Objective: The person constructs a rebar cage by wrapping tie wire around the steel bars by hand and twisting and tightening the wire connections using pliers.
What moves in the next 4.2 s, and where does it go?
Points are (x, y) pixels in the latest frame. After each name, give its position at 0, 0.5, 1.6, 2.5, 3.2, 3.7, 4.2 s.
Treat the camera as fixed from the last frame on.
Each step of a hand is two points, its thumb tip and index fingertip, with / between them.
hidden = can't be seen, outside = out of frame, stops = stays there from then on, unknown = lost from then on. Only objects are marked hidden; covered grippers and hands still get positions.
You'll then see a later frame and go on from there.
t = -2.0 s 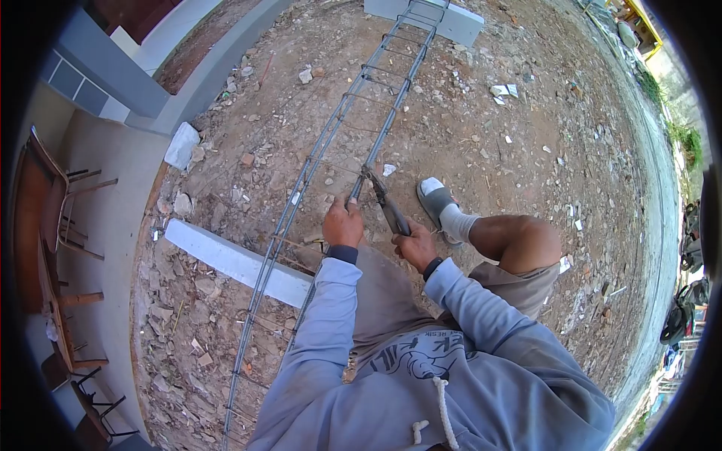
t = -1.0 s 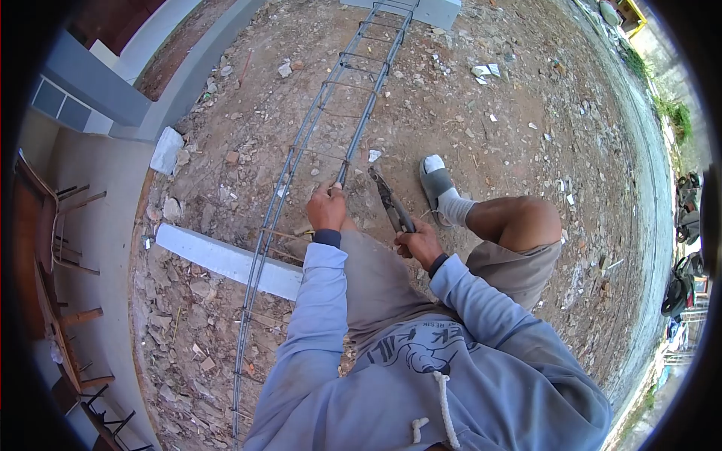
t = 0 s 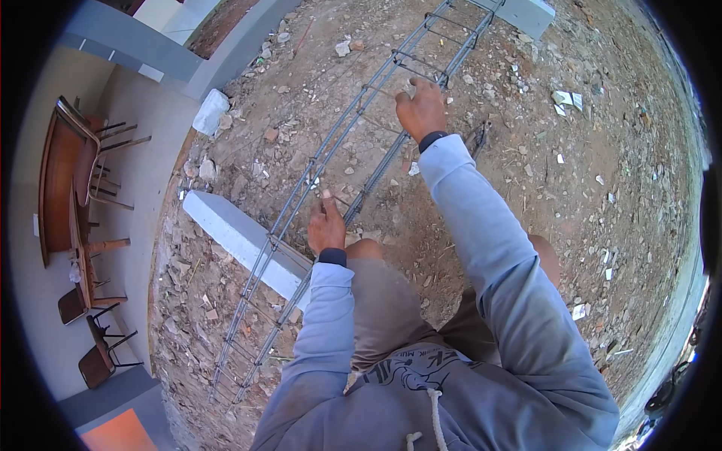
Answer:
thin tie wire: hidden (296, 94) (289, 105) (261, 82) (496, 117) (433, 106) (450, 136)
left hand: (327, 193)/(324, 203) (319, 196)/(311, 208) (303, 141)/(309, 152) (302, 139)/(304, 151) (283, 88)/(300, 79) (405, 102)/(420, 106) (421, 118)/(427, 121)
right hand: (401, 93)/(416, 80) (353, 90)/(360, 89) (313, 94)/(314, 93) (276, 63)/(273, 68) (499, 132)/(490, 133) (451, 117)/(439, 106) (464, 153)/(457, 157)

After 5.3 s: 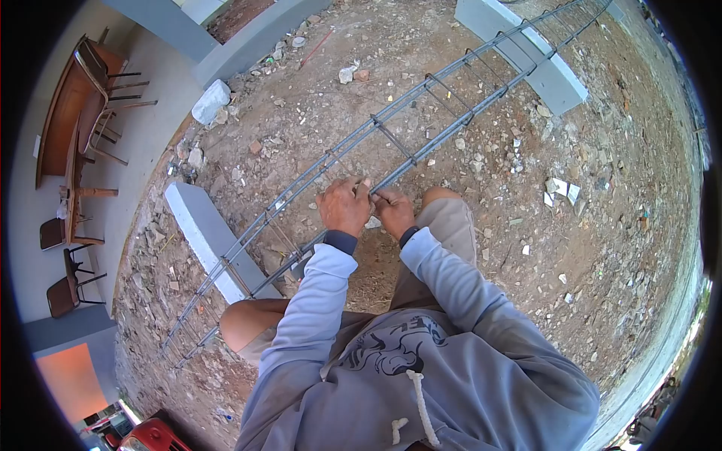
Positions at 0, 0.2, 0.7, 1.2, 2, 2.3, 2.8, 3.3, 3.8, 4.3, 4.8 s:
left hand: (365, 183)/(358, 180) (371, 177)/(358, 181) (371, 177)/(364, 187) (371, 185)/(366, 191) (366, 211)/(364, 208) (356, 206)/(353, 192) (361, 194)/(362, 198) (368, 207)/(363, 205) (361, 206)/(358, 199) (368, 199)/(364, 192) (360, 195)/(367, 198)

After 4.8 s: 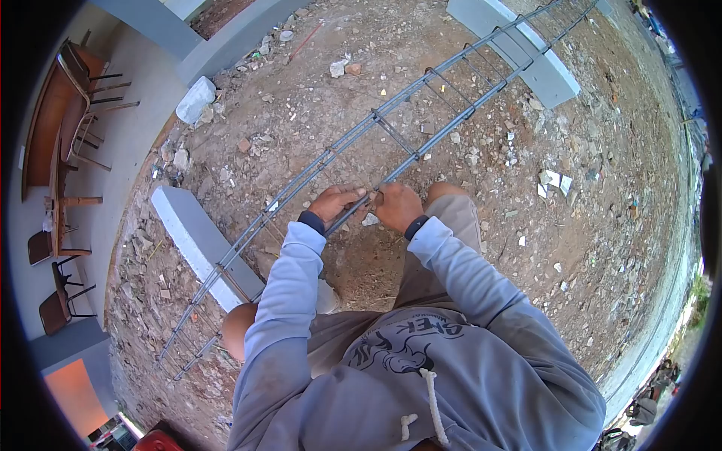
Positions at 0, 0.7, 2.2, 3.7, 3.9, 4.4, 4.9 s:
dark metal pliers: (408, 213) (408, 213) (408, 213) (408, 213) (408, 213) (408, 213) (432, 205)
thin tie wire: (371, 196) (374, 192) (376, 203) (378, 189) (381, 201) (412, 230) (406, 221)
left hand: (363, 194)/(370, 196) (371, 184)/(373, 180) (364, 194)/(360, 180) (372, 190)/(369, 193) stops
right hand: (371, 202)/(384, 200) (376, 196)/(382, 196) (387, 206)/(386, 205) (393, 181)/(395, 176) (385, 208)/(389, 215) (453, 175)/(452, 163) (435, 212)/(427, 203)

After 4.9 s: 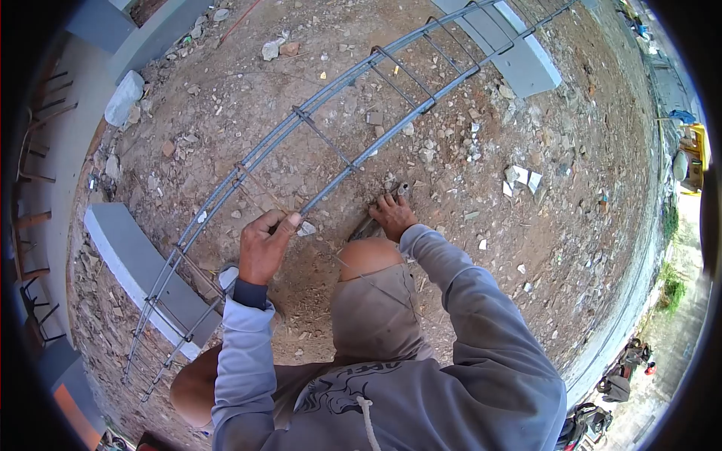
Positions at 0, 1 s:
dark metal pliers: (377, 215) (427, 217)
thin tie wire: (336, 258) (351, 276)
left hand: (295, 215)/(289, 223) (294, 250)/(289, 247)
right hand: (382, 220)/(373, 208) (426, 213)/(432, 205)

